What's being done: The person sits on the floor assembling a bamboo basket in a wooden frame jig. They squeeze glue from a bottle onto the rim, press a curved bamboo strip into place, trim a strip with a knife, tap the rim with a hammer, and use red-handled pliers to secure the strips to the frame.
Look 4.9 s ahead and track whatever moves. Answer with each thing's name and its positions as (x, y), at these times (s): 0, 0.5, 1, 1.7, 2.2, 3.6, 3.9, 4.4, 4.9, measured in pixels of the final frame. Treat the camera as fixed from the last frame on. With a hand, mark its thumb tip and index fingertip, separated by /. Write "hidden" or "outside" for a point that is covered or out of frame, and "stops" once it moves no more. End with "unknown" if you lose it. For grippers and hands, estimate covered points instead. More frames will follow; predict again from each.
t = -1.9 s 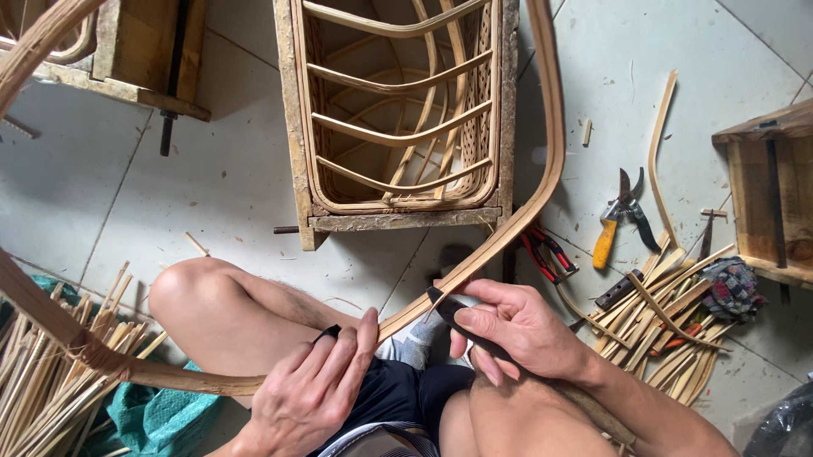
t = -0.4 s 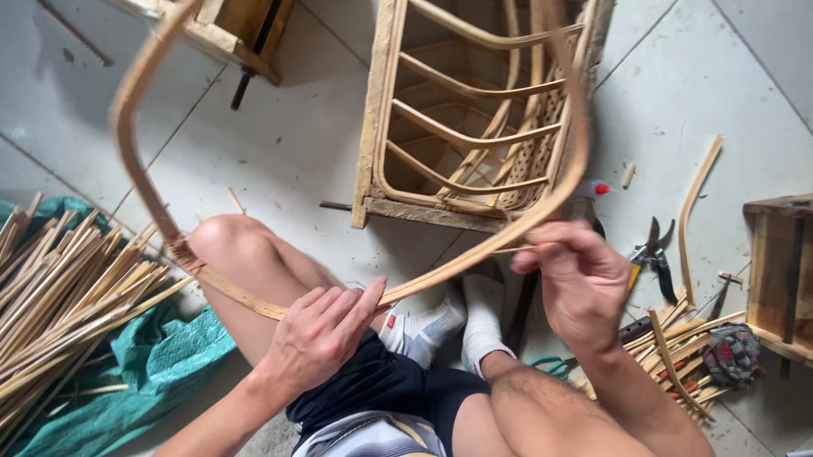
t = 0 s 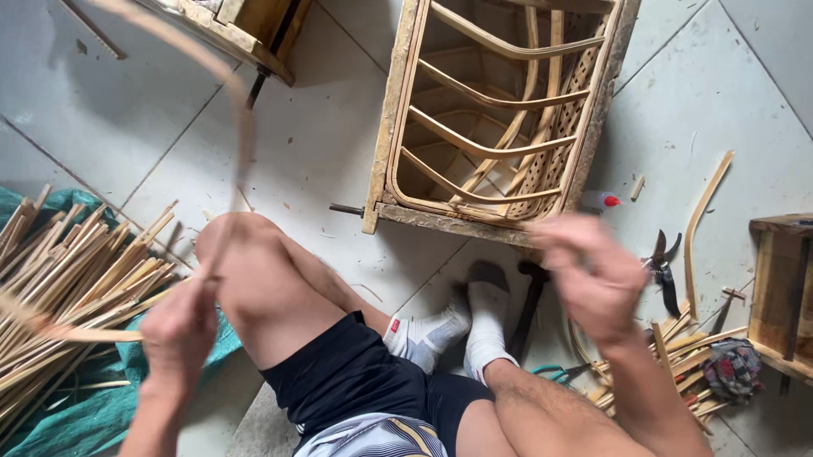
bent bamboo hoop: (226, 235) (169, 220) stops
thin bamboo sliver: (481, 240) (433, 213) (435, 210) (426, 213) (425, 213) (444, 218) (442, 219) (439, 222) (425, 227)
left hand: (214, 286)/(209, 261) (396, 261)/(393, 238) (362, 220)/(368, 215) (424, 260)/(425, 233) (423, 265)/(421, 239) (406, 264)/(411, 243) (404, 264)/(405, 249) (408, 257)/(409, 236) (403, 237)/(415, 227)
right hand: (556, 244)/(553, 234) (441, 223)/(442, 215) (442, 220)/(446, 218) (438, 219)/(437, 209) (438, 220)/(436, 208) (462, 227)/(460, 215) (462, 234)/(459, 221) (463, 239)/(464, 229) (613, 297)/(620, 289)

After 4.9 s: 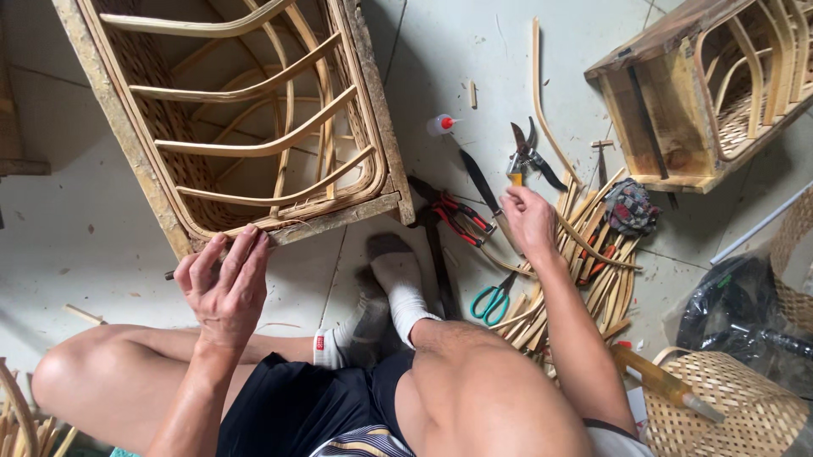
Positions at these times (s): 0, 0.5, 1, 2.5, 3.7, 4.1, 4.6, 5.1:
knife with wooden handle: (492, 203) (491, 198) (569, 147) (297, 243) (300, 235) (324, 245) (296, 207) (530, 143)
thin bamboo sliver: (277, 228) (278, 227) (293, 207) hidden hidden hidden hidden hidden
left hand: (261, 250)/(264, 234) (265, 247)/(263, 236) (262, 243)/(272, 221) (263, 251)/(265, 215) stops
right hand: (501, 194)/(505, 184) (492, 206)/(500, 193) (564, 173)/(575, 173) (312, 276)/(303, 240) (311, 260)/(300, 228) (343, 266)/(339, 231) (292, 215)/(297, 204) (496, 152)/(513, 141)

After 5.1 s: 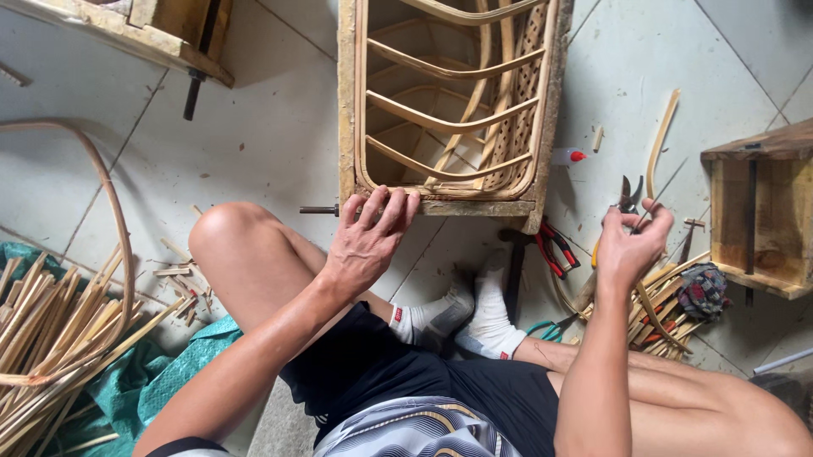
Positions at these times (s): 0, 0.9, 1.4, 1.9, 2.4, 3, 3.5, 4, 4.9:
knife with wooden handle: (653, 206) (604, 160) stops
red-capped glue bottle: (567, 156) (567, 156) (567, 156) (567, 156) (567, 156) (567, 156) (567, 156) (581, 149) (490, 173)
left hand: (396, 229)/(413, 190) (398, 229)/(415, 188) (398, 227)/(412, 192) (396, 230)/(411, 191) (396, 234)/(408, 194) (417, 232)/(416, 193) (422, 236)/(420, 194) (429, 229)/(430, 187) (439, 221)/(440, 180)
right hand: (616, 203)/(635, 199) (436, 195)/(438, 190) (428, 193)/(437, 194) (430, 192)/(442, 194) (424, 195)/(437, 195) (430, 191)/(442, 189) (512, 198)/(513, 198) (573, 125)/(590, 124) (509, 191)/(496, 151)

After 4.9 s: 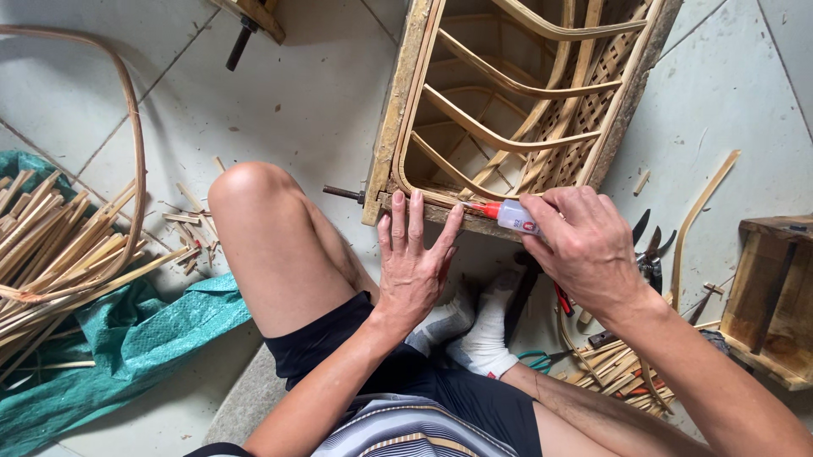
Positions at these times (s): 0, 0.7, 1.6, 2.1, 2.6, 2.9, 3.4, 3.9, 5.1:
red-capped glue bottle: (513, 216) (510, 213) (496, 231) (531, 243) (516, 242) (518, 238) (539, 246) (521, 238) (632, 205)
left hand: (448, 246)/(460, 208) (450, 247)/(462, 210) (447, 246)/(459, 210) (446, 249)/(458, 212) (435, 252)/(441, 209) (433, 251)/(443, 209) (433, 255)/(441, 210) (429, 253)/(426, 206) (390, 194)/(348, 156)
right hand: (529, 238)/(526, 197) (529, 227)/(524, 197) (501, 251)/(505, 215) (530, 256)/(540, 228) (522, 261)/(527, 225) (529, 257)/(533, 224) (545, 264)/(554, 232) (528, 257)/(533, 221) (623, 231)/(643, 196)

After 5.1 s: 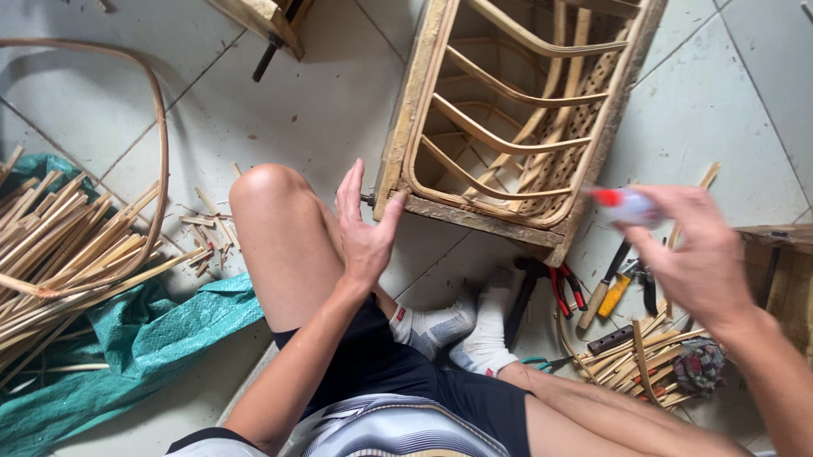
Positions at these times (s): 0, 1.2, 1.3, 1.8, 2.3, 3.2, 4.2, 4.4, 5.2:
knife with wooden handle: (606, 282) (606, 282) (606, 282) (606, 282) (606, 282) (591, 293) (503, 249) (502, 238) (519, 235)
red-capped glue bottle: (629, 206) (606, 201) stops
wooden jig with bamboo basket: (523, 108) (521, 130) (522, 129) (523, 126) (512, 139) (546, 114) stops
left hand: (403, 199)/(364, 164) (464, 234)/(410, 183) (464, 231)/(404, 181) (465, 229)/(407, 181) (448, 269)/(438, 224) (491, 248)/(501, 217) (487, 223)/(437, 180) stops
right hand: (622, 230)/(639, 198) (514, 255)/(511, 242) (492, 239)/(485, 223) (483, 233)/(472, 226) (594, 269)/(599, 256) (585, 311)/(607, 292) (507, 278)/(517, 246) (505, 268)/(517, 237) (521, 262)/(534, 232)

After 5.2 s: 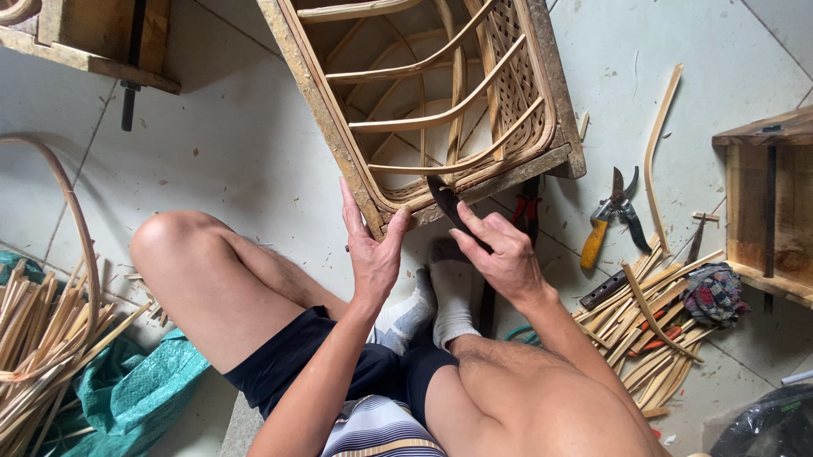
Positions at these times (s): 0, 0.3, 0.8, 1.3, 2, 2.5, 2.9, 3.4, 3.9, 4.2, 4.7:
knife with wooden handle: (451, 209) (537, 223) (437, 231) (514, 225) (603, 250) (603, 250) (603, 250) (603, 250) hidden hidden hidden
wooden jig with bamboo basket: (426, 79) (423, 74) (427, 75) (420, 75) (388, 55) (392, 34) (392, 34) (400, 34) (416, 32) (416, 44) (421, 69)
wooden jig with bamboo basket: (83, 36) (83, 36) (83, 36) (83, 36) (83, 36) (83, 36) (83, 36) (83, 36) outside outside outside
left hand: (406, 212)/(342, 178) (420, 205)/(340, 174) (396, 207)/(346, 174) (407, 227)/(373, 194) (383, 220)/(378, 186) (309, 242)/(277, 218) (174, 193)/(133, 173) outside outside outside outside
right hand: (459, 238)/(461, 204) (527, 249)/(540, 225) (453, 259)/(453, 226) (515, 252)/(525, 229) (532, 216)/(543, 201) (479, 259)/(479, 247) (512, 231)/(561, 185) (504, 206)/(514, 188) (511, 208)/(512, 188) (507, 209)/(514, 177) (509, 231)/(520, 197)

